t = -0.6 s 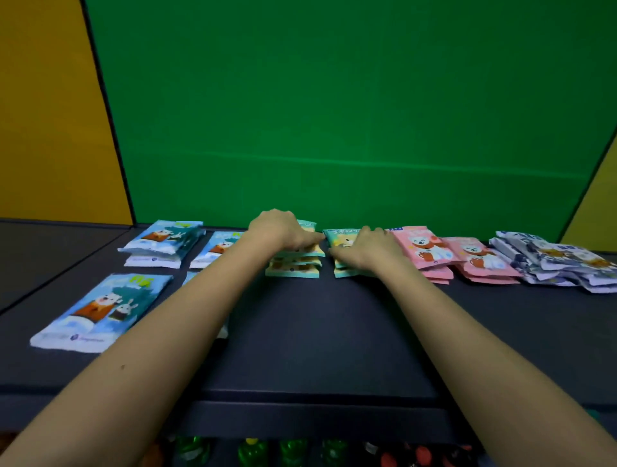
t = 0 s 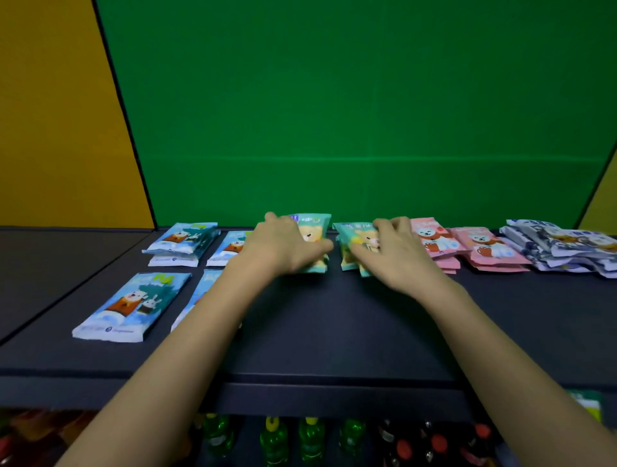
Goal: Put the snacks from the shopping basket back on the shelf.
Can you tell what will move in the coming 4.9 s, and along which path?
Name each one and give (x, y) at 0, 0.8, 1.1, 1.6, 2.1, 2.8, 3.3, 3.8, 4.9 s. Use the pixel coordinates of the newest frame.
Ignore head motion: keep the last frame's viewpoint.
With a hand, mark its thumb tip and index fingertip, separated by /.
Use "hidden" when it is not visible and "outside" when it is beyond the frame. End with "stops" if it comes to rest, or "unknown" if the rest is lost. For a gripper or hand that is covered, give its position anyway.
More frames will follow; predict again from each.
green bear snack packet: (307, 242) (299, 300) stops
green bear snack packet: (362, 246) (370, 304) stops
pink bear snack packet: (434, 237) (434, 237) (434, 237) (434, 237) (431, 239) (468, 313) (475, 310) (496, 313) (496, 313)
pink bear snack packet: (488, 246) (488, 246) (488, 246) (488, 246) (480, 245) (535, 311) (549, 314) (553, 308) (553, 308)
white cartoon snack packet: (543, 235) (543, 235) (543, 235) (543, 235) (543, 235) (543, 235) (543, 235) (543, 235) (571, 228)
left hand: (328, 240)/(287, 227) (321, 324)/(319, 279) (340, 298)/(321, 270) (473, 233)/(421, 236) (458, 239)/(403, 221) (501, 309)/(433, 285) (491, 334)/(481, 289) (574, 240)/(547, 241) (602, 219)/(545, 216)
right hand: (351, 242)/(372, 223) (363, 319)/(371, 277) (382, 308)/(384, 271) (490, 232)/(501, 233) (460, 244)/(484, 239) (524, 303)/(531, 282) (556, 341)/(530, 290) outside (604, 225)/(615, 220)

